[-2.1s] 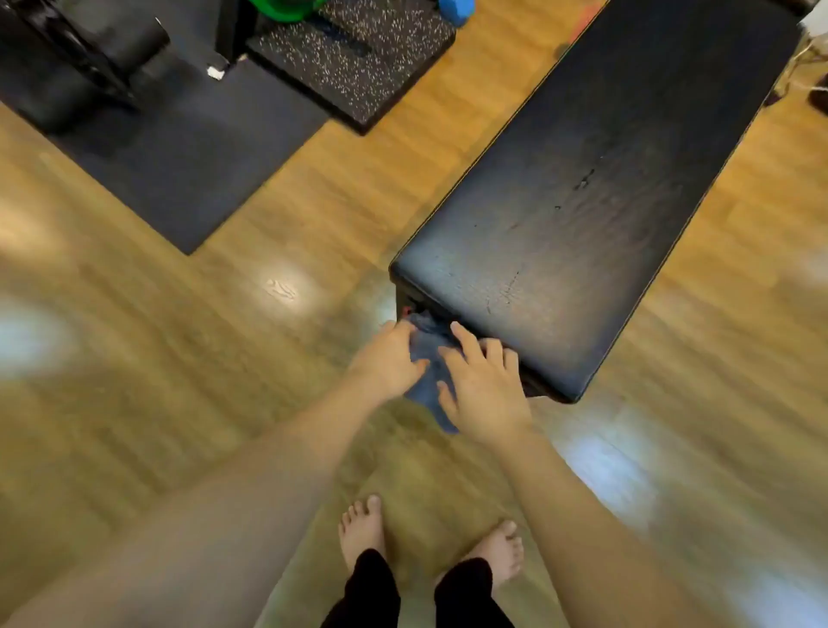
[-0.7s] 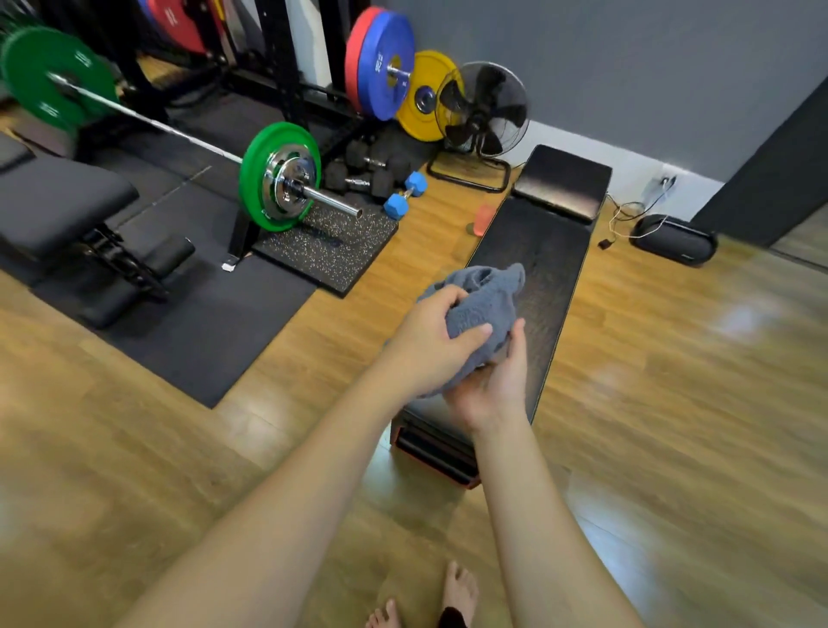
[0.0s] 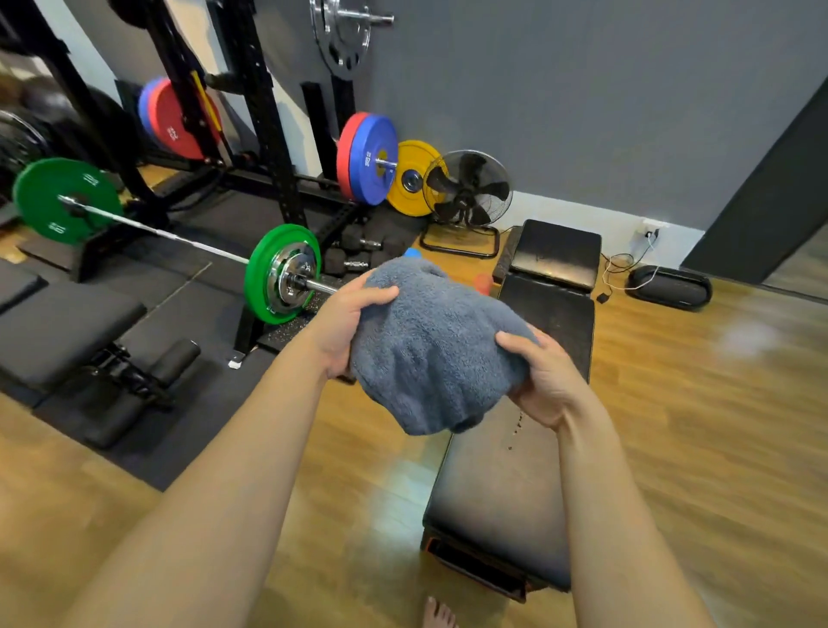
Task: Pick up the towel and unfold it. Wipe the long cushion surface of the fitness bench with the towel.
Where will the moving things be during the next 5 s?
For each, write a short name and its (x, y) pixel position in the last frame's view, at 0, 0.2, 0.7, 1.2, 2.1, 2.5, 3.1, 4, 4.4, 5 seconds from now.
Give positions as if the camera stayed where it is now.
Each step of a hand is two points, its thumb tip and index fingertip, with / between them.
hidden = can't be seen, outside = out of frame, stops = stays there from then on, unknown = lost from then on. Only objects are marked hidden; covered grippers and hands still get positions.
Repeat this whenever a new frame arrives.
blue-gray towel: (433, 347) (417, 310) (364, 262) (446, 252) (536, 436) (494, 470) (495, 465) (464, 470) (558, 519) (477, 466)
left hand: (399, 297)/(413, 276) (369, 301)/(375, 276) (382, 252)/(384, 213) (454, 230)/(458, 224) (514, 423)/(518, 422) (490, 455)/(494, 452) (494, 420)/(503, 414) (493, 419)/(504, 417) (487, 424)/(504, 417) (482, 393)/(489, 383)
right hand: (492, 341)/(482, 322) (460, 289)/(460, 283) (404, 215)/(388, 194) (488, 216)/(484, 210) (524, 470)/(536, 454) (489, 490)/(503, 488) (465, 452)/(500, 450) (436, 467)/(471, 463) (546, 500)/(581, 517) (458, 457)/(489, 464)

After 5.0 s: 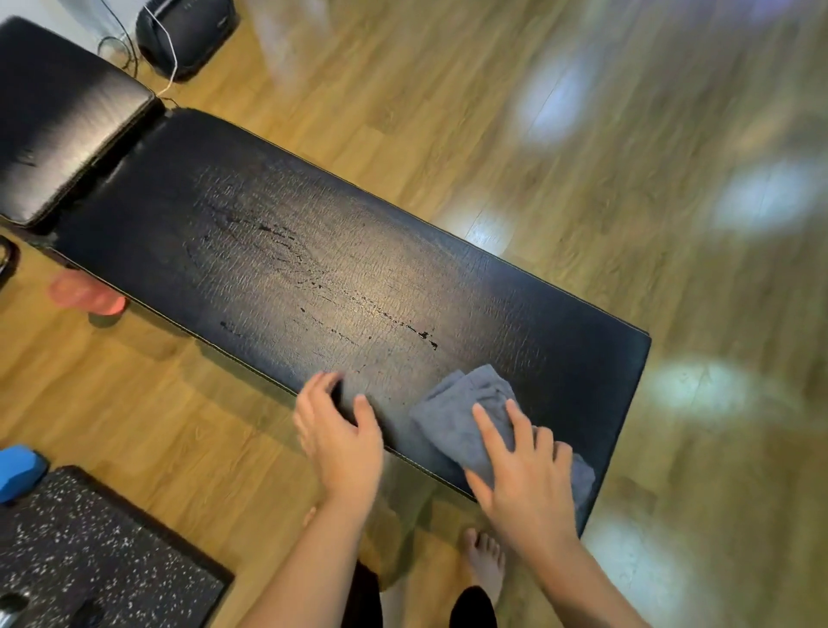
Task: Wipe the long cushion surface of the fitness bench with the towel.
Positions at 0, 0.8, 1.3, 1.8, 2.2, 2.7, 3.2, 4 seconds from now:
blue-gray towel: (492, 438) (385, 414) (456, 268) (353, 363) (409, 258) (325, 353) (336, 259) (329, 229)
left hand: (357, 396)/(334, 373) (272, 345)/(285, 345) (247, 338)/(256, 381) (246, 335)/(263, 370) (246, 335)/(261, 369) (186, 298)/(224, 316) (172, 285)/(201, 329) (165, 291)/(197, 339)
right hand: (472, 472)/(487, 412) (354, 468)/(374, 398) (427, 268)/(461, 236) (329, 387)/(347, 339) (380, 265)/(413, 232) (300, 385)/(320, 333) (304, 282)/(333, 241) (299, 244)/(327, 207)

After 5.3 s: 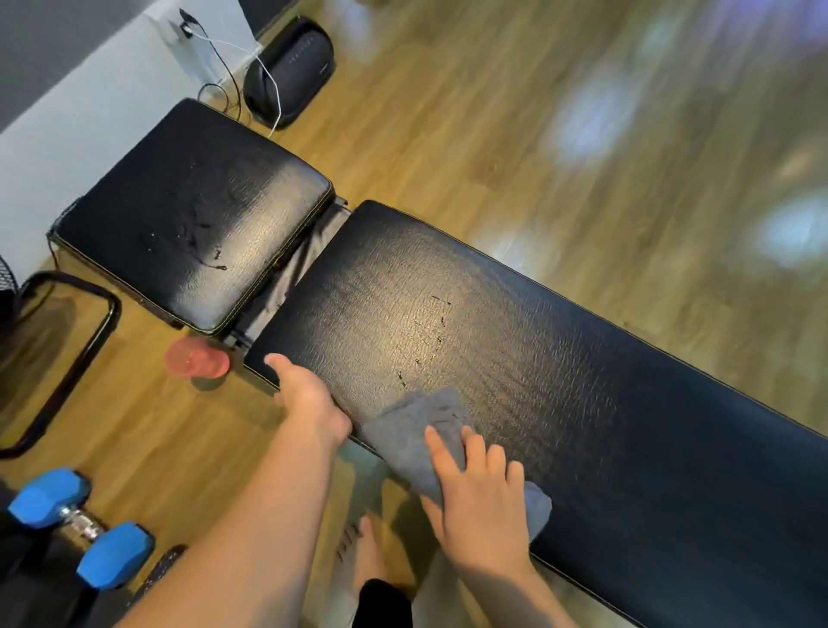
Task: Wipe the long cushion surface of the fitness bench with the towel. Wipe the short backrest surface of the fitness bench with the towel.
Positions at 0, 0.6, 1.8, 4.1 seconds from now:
blue-gray towel: (446, 456) (450, 335) (362, 390) (235, 197)
left hand: (266, 352)/(290, 377) (268, 342)/(277, 390) (236, 334)/(312, 337) (55, 221)/(113, 269)
right hand: (423, 496)/(435, 438) (417, 359)/(445, 319) (341, 425)/(357, 375) (214, 222)/(231, 181)

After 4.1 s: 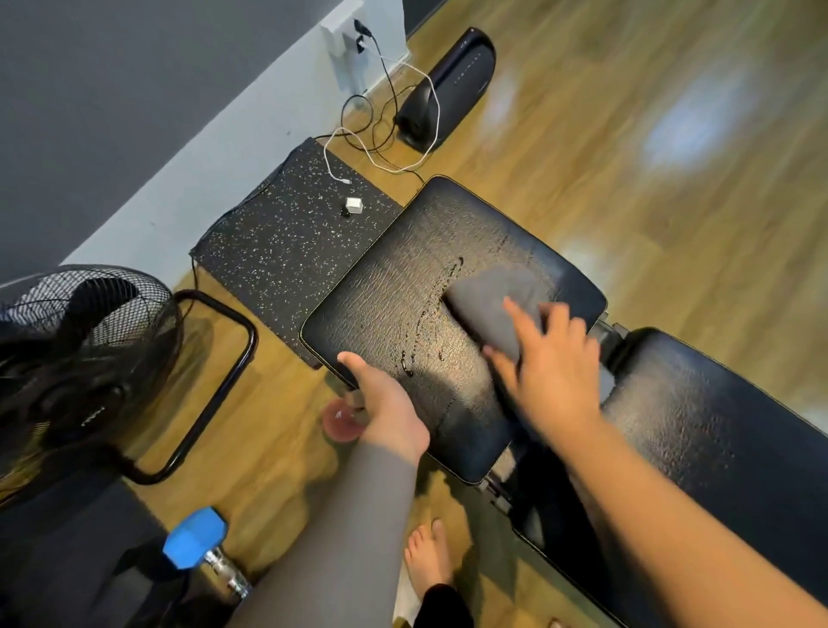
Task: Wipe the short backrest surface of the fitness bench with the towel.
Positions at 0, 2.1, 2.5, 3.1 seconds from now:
blue-gray towel: (520, 326) (375, 295) (444, 242) (379, 315)
right hand: (489, 352)/(513, 303) (360, 329)/(363, 285) (416, 255)/(437, 209) (363, 355)/(369, 307)

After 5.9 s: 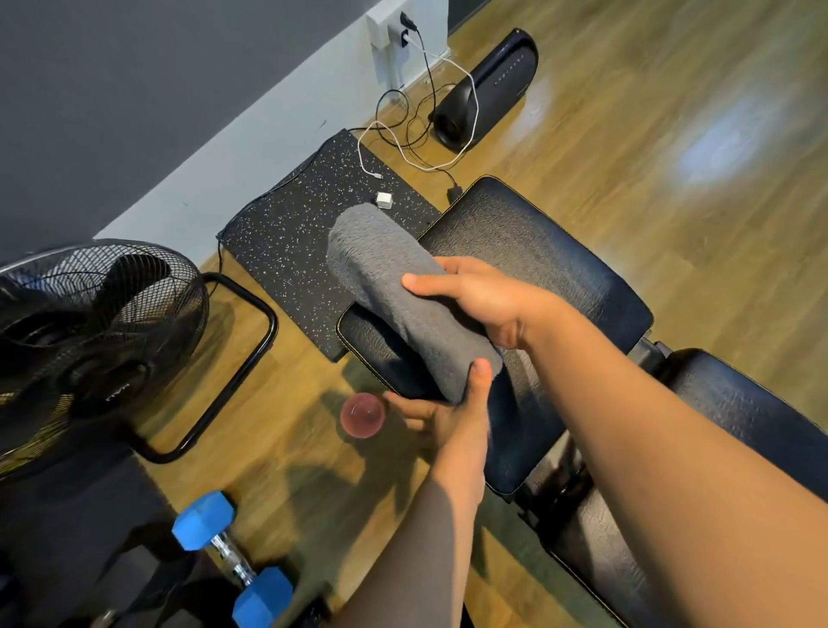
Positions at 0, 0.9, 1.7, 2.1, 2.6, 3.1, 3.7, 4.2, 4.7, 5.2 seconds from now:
blue-gray towel: (408, 300) (436, 318) (418, 333) (420, 327) (509, 237) (445, 313) (463, 369) (572, 280) (515, 398) (671, 437)
left hand: (481, 356)/(402, 400) (420, 304)/(418, 299) (363, 378)/(390, 376) (338, 347)/(356, 359) (373, 329)/(360, 353) (349, 332)/(376, 342) (398, 335)/(366, 306) (453, 344)/(428, 296) (431, 355)/(433, 300) (545, 365)/(560, 333)
right hand: (401, 283)/(397, 286) (442, 263)/(430, 270) (357, 357)/(417, 283) (376, 351)/(412, 282) (484, 216)/(513, 183) (405, 354)/(429, 290) (431, 415)/(441, 357) (527, 286)/(563, 244) (460, 426)/(487, 389) (677, 437)/(680, 408)

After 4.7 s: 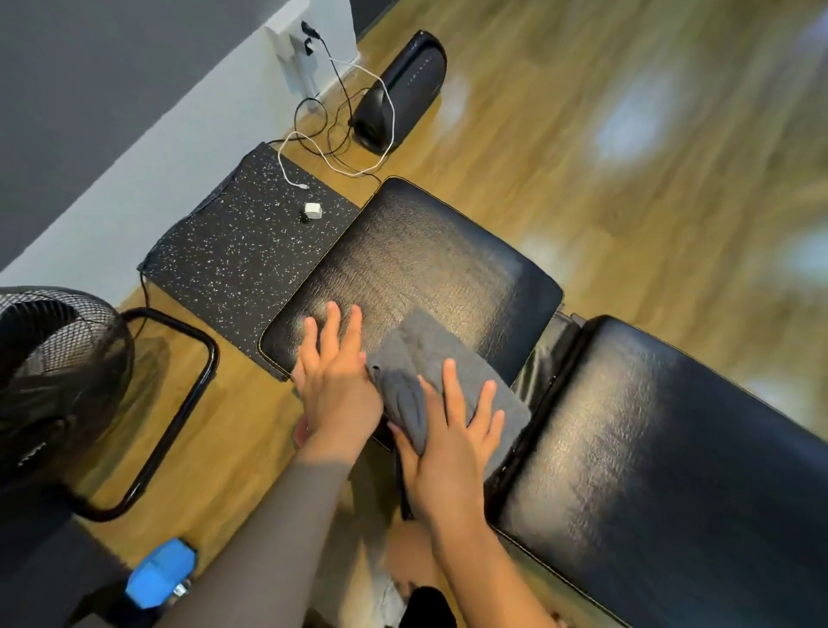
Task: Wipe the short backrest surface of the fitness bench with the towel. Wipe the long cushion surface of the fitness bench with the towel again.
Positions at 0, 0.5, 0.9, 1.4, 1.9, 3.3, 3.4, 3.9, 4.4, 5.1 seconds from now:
blue-gray towel: (442, 388) (570, 402) (558, 472) (615, 414) (630, 437) (696, 570) (686, 587) (745, 473) (727, 534) (770, 543)
left hand: (358, 360)/(352, 305) (462, 353)/(473, 320) (492, 359)/(491, 333) (612, 415)/(608, 384) (600, 469)/(609, 416) (577, 478)/(548, 429) (580, 477)/(549, 428) stops
right hand: (393, 425)/(417, 384) (572, 401)/(576, 374) (530, 537)/(538, 482) (586, 433)/(583, 390) (613, 453)/(598, 415) (644, 624)/(667, 562) outside/(667, 587) (699, 486)/(714, 443) (680, 568)/(705, 517) (724, 554)/(745, 509)

